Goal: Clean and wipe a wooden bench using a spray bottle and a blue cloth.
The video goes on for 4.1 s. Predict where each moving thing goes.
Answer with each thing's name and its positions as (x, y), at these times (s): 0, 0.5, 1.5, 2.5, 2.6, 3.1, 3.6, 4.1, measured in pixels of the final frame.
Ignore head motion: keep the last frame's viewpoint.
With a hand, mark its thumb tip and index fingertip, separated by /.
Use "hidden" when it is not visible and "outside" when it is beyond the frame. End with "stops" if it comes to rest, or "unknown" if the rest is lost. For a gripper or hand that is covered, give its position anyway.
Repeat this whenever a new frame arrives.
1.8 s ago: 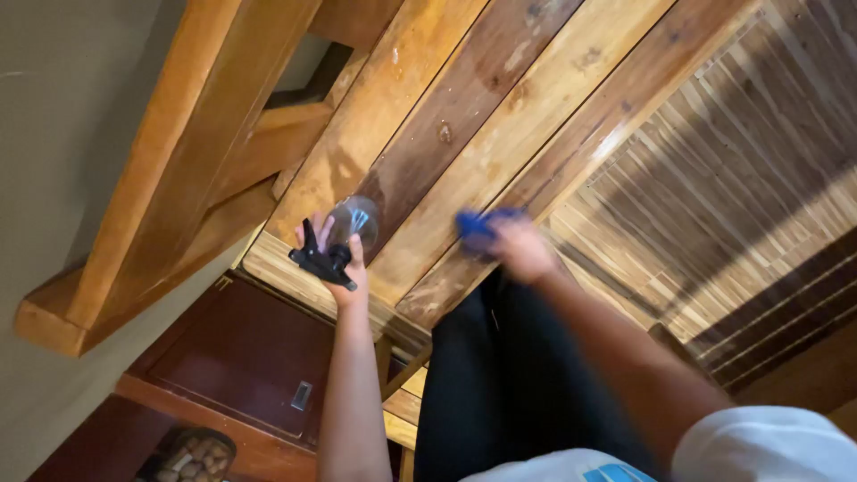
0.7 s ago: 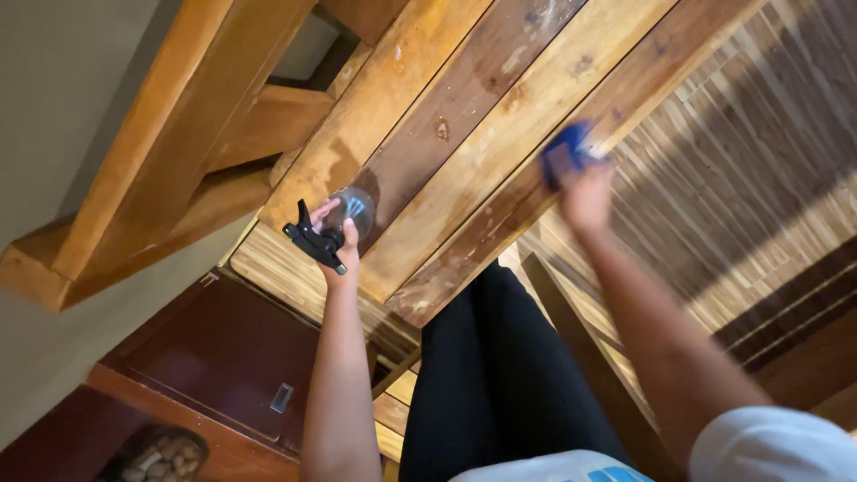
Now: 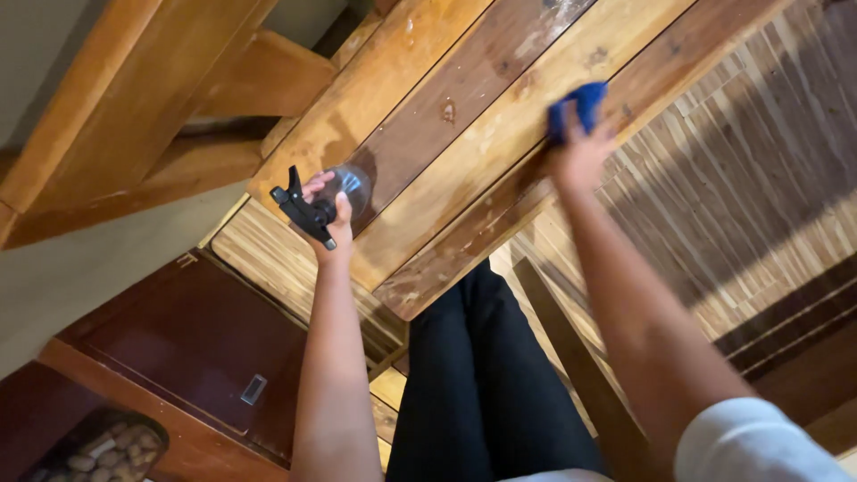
clear spray bottle with black trigger: (328, 202) (322, 212) (296, 227) stops
blue cloth: (576, 112) (502, 135) (391, 179) outside (448, 8) outside (388, 45) (370, 51)
left hand: (344, 193)/(322, 185) (343, 210)/(322, 203) (314, 222)/(293, 216) (320, 223)/(297, 221) (318, 223)/(296, 220) (318, 218)/(295, 217) stops
right hand: (560, 146)/(562, 113) (515, 162)/(512, 149) (392, 201)/(388, 167) (490, 32)/outside (451, 51)/(459, 11) (450, 7)/outside (388, 88)/(363, 65) (370, 64)/(367, 43)

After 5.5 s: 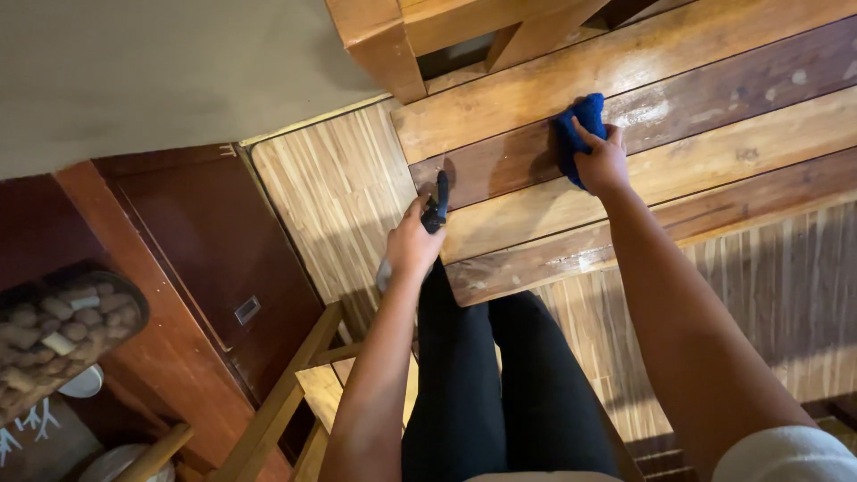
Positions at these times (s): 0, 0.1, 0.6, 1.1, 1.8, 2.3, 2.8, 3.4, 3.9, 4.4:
clear spray bottle with black trigger: (426, 224) (427, 224) (424, 227) (424, 260) (412, 299) (390, 273) (376, 275) (386, 260) (384, 228) (367, 239)
blue cloth: (580, 134) (579, 134) (579, 135) (581, 134) (585, 135) (487, 265) (568, 278) (473, 245) (442, 256) (495, 147)
left hand: (442, 225)/(425, 194) (441, 224)/(423, 194) (440, 229)/(421, 195) (444, 262)/(433, 232) (431, 315)/(443, 282) (401, 282)/(390, 251) (387, 284)/(372, 253) (399, 270)/(381, 237) (398, 229)/(377, 196) (380, 243)/(356, 212)
right hand: (578, 154)/(573, 121) (578, 154)/(574, 121) (578, 156)/(572, 121) (580, 156)/(573, 120) (584, 157)/(578, 121) (493, 293)/(479, 288) (572, 303)/(555, 292) (480, 258)/(471, 240) (437, 279)/(415, 268) (497, 176)/(503, 148)

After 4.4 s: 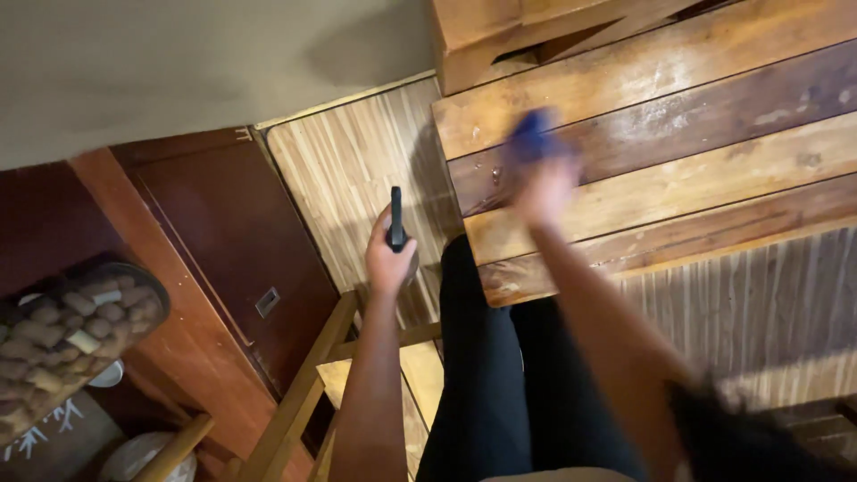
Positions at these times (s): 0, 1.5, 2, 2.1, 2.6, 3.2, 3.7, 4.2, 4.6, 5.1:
clear spray bottle with black trigger: (398, 234) (394, 217) (392, 217) (398, 218) (419, 214) (427, 212) (444, 212) (399, 223) (399, 224) (411, 214)
blue cloth: (534, 141) (423, 143) (488, 90) (525, 83) (452, 118) (629, 56) (604, 97) (517, 103) (438, 134) (725, 202)
left hand: (411, 239)/(387, 206) (409, 221)/(385, 181) (405, 225)/(385, 188) (408, 223)/(388, 184) (430, 217)/(407, 183) (437, 208)/(410, 177) (460, 213)/(444, 180) (411, 216)/(386, 188) (411, 217)/(395, 200) (428, 206)/(407, 174)
right hand: (534, 172)/(543, 142) (443, 162)/(418, 151) (479, 111)/(487, 79) (489, 99)/(502, 78) (455, 163)/(441, 117) (622, 64)/(622, 39) (605, 129)/(593, 96) (516, 130)/(524, 112) (435, 161)/(410, 152) (717, 193)/(725, 199)

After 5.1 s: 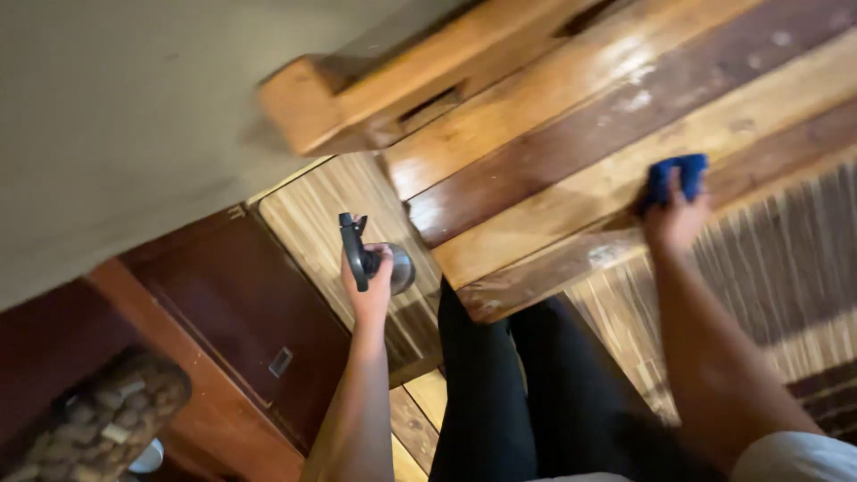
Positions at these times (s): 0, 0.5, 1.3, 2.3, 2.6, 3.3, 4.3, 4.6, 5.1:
clear spray bottle with black trigger: (375, 261) (476, 234) outside outside outside outside outside outside outside
blue cloth: (675, 181) (492, 305) outside outside outside outside outside outside outside
left hand: (389, 250)/(363, 227) (493, 232)/(492, 218) outside outside outside outside outside outside outside
right hand: (663, 175)/(676, 177) (506, 325)/(482, 304) outside outside outside outside outside outside outside

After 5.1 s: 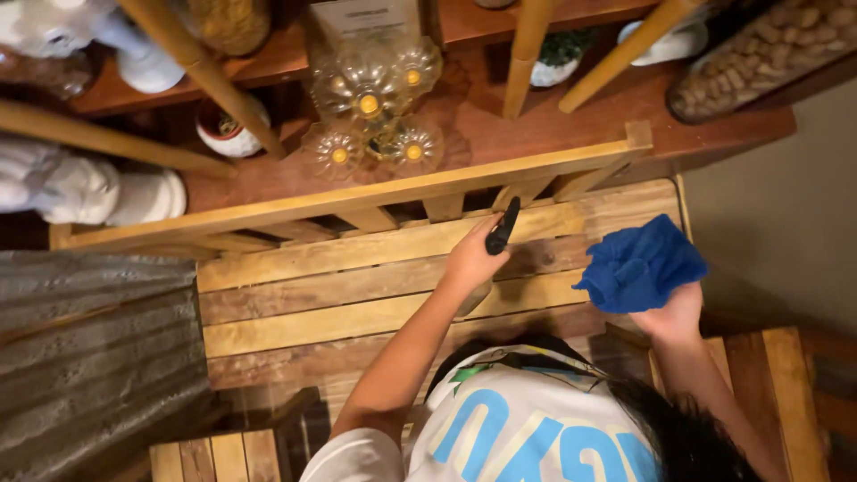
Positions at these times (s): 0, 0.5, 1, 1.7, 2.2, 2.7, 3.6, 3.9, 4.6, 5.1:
clear spray bottle with black trigger: (490, 250) (521, 231) (548, 232) (428, 358) (397, 340) (445, 255) (471, 202) (475, 197) (448, 235) (460, 231)
blue cloth: (641, 265) (666, 255) (698, 228) (590, 211) (535, 201) (568, 164) (563, 162) (679, 165) (537, 199) (672, 109)
left hand: (509, 251)/(500, 212) (541, 232)/(529, 199) (564, 230)/(550, 200) (438, 337)/(419, 327) (412, 327)/(394, 307) (460, 261)/(443, 228) (489, 200)/(462, 168) (493, 195)/(465, 166) (462, 240)/(441, 212) (474, 236)/(455, 206)
right hand: (685, 243)/(653, 254) (706, 235)/(664, 225) (733, 201)/(692, 198) (612, 189)/(584, 192) (546, 182)/(535, 174) (587, 158)/(575, 152) (561, 171)/(547, 161) (669, 167)/(684, 155) (549, 188)/(538, 179) (697, 110)/(675, 84)

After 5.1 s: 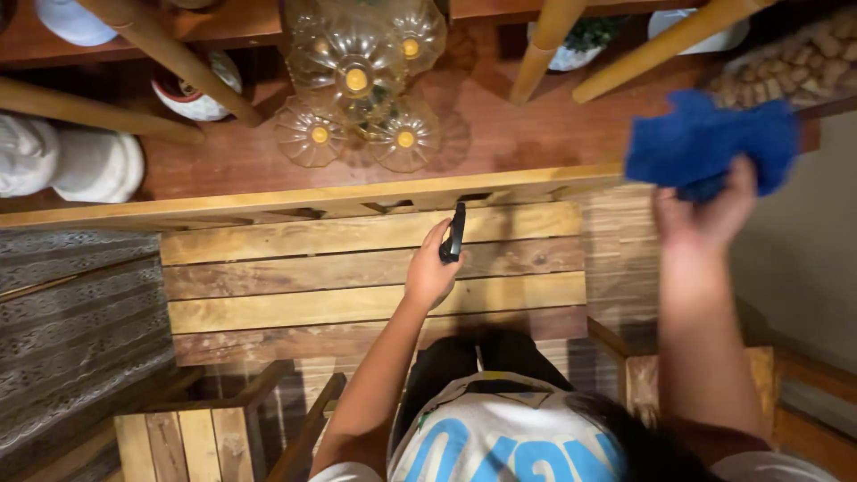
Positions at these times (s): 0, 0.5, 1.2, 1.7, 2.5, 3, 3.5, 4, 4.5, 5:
clear spray bottle with black trigger: (450, 248) (450, 261) (479, 245) (454, 258) (465, 261) (435, 267) (473, 264) (469, 283) (449, 284) (459, 290)
blue cloth: (710, 145) (543, 225) (693, 154) (528, 188) (614, 194) (599, 202) (642, 148) (686, 163) (649, 165) (662, 146)
left hand: (465, 254)/(447, 218) (468, 262)/(448, 232) (499, 247)/(476, 213) (471, 252)/(446, 224) (484, 264)/(463, 230) (453, 272)/(433, 236) (490, 270)/(473, 232) (488, 287)/(468, 250) (468, 285)/(445, 250) (472, 290)/(449, 251)
right hand: (738, 151)/(718, 115) (554, 215)/(544, 210) (669, 173)/(716, 134) (519, 207)/(494, 192) (609, 188)/(604, 185) (589, 228)/(638, 193) (621, 158)/(647, 135) (708, 143)/(692, 137) (637, 153)/(673, 123) (673, 120)/(666, 126)

